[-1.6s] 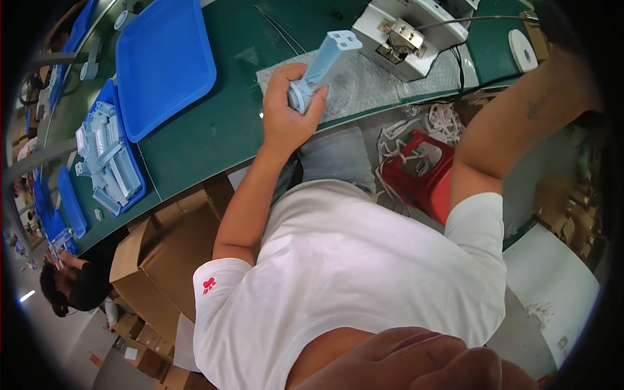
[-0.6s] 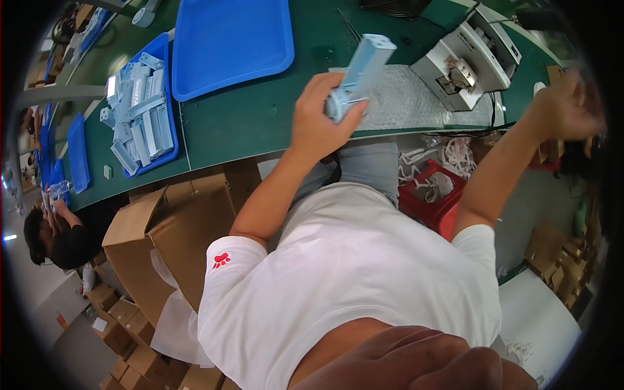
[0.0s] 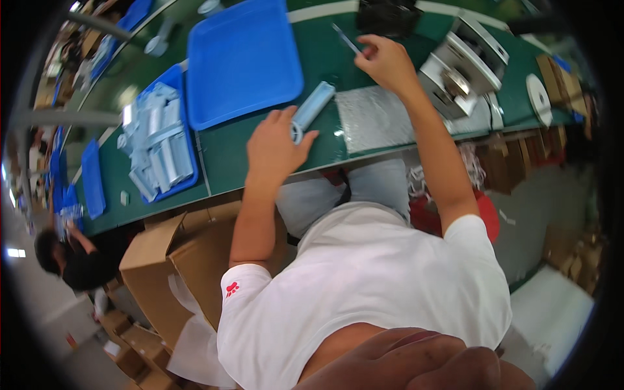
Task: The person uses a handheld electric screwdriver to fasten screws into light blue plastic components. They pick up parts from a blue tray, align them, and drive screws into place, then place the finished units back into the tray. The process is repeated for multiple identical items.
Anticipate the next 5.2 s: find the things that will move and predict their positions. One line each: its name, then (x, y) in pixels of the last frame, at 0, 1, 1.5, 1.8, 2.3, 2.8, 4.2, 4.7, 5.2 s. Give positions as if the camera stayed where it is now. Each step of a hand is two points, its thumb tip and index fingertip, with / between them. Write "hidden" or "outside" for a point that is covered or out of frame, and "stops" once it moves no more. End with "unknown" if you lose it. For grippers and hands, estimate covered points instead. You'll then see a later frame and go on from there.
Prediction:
metal tweezers: (348, 41) (459, 153) (467, 128) (472, 126) (485, 111) (461, 135) (457, 130) stops
left hand: (311, 133)/(293, 109) (417, 137)/(425, 113) (407, 127)/(408, 105) (406, 126)/(407, 107) (408, 128)/(410, 108) (440, 113)/(415, 47) (439, 108)/(419, 50) unknown
right hand: (357, 58)/(358, 42) (439, 144)/(449, 138) (458, 115)/(462, 110) (459, 112)/(463, 106) (469, 104)/(468, 97) (455, 124)/(459, 117) (453, 124)/(456, 116) (452, 122)/(455, 113) (453, 119)/(455, 110)

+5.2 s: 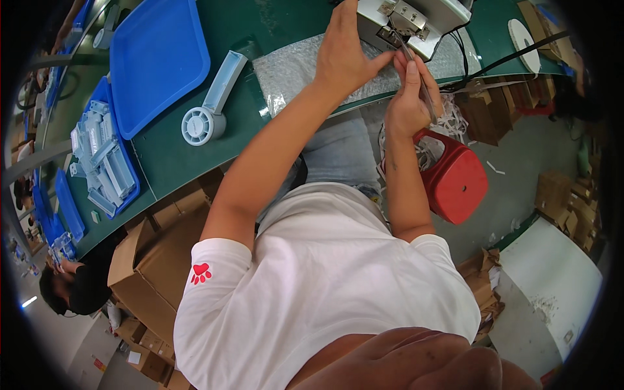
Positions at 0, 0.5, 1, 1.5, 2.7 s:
metal tweezers: (417, 78) (415, 102) (419, 88) (417, 92) (412, 89)
right hand: (411, 65)/(413, 54) (400, 80)/(404, 70) (411, 68)/(415, 58) (410, 78)/(415, 67) (404, 78)/(410, 67)

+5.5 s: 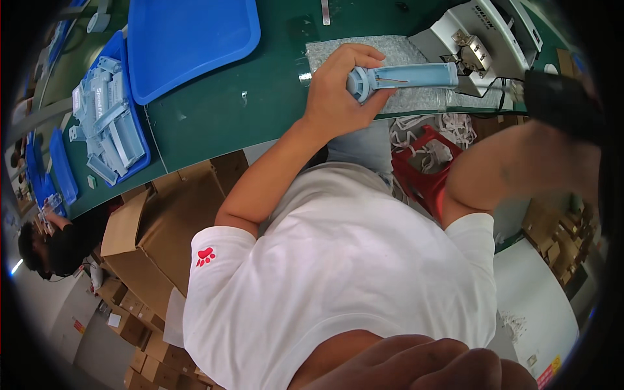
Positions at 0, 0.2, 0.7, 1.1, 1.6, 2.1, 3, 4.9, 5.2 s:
light blue plastic fan housing: (398, 78) (400, 80) (402, 80) (401, 80) (405, 87) outside outside hidden hidden
light blue plastic fan housing: hidden hidden hidden hidden hidden outside outside (390, 67) (390, 66)
black electric screwdriver: hidden (539, 66) (535, 67) (538, 69) (534, 89) (557, 96) (586, 109) (537, 45) (533, 52)
left hand: (390, 90)/(382, 64) (390, 89)/(385, 64) (392, 90)/(384, 66) (392, 90)/(384, 66) (391, 93)/(385, 69) outside outside (385, 84)/(373, 61) (383, 85)/(369, 61)

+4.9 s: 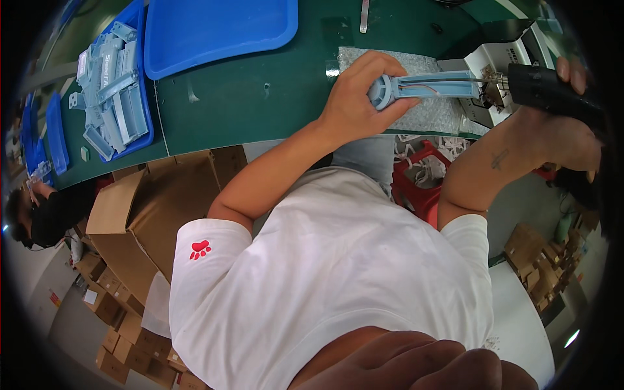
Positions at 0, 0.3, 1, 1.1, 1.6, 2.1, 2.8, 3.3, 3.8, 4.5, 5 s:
light blue plastic fan housing: (419, 87) (419, 85) (415, 75) (416, 76) (417, 80) (422, 88) (422, 85) (424, 92) stops
black electric screwdriver: (556, 93) (551, 99) hidden (588, 110) (575, 106) (566, 105) (573, 137) (575, 161) (572, 117) (569, 114) (560, 120)

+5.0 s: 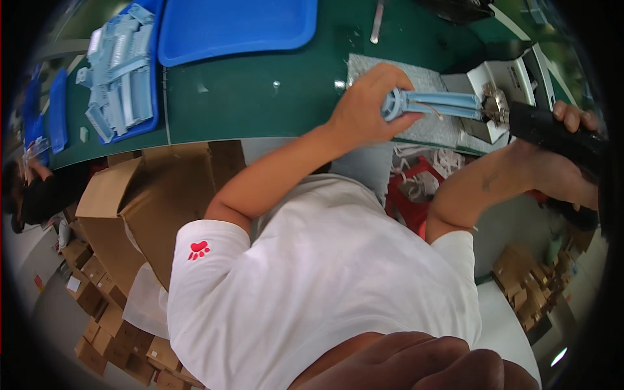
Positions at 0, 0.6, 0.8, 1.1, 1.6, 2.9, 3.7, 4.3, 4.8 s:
light blue plastic fan housing: (429, 103) (430, 106) (428, 108) (427, 111) (429, 110) (430, 114) outside outside outside
black electric screwdriver: (556, 135) (551, 136) (544, 135) (538, 134) (540, 133) hidden hidden hidden hidden
left hand: (416, 118)/(411, 91) (411, 117)/(410, 89) (409, 118)/(410, 92) (408, 117)/(409, 94) (408, 116)/(409, 92) (408, 118)/(409, 95) outside outside outside

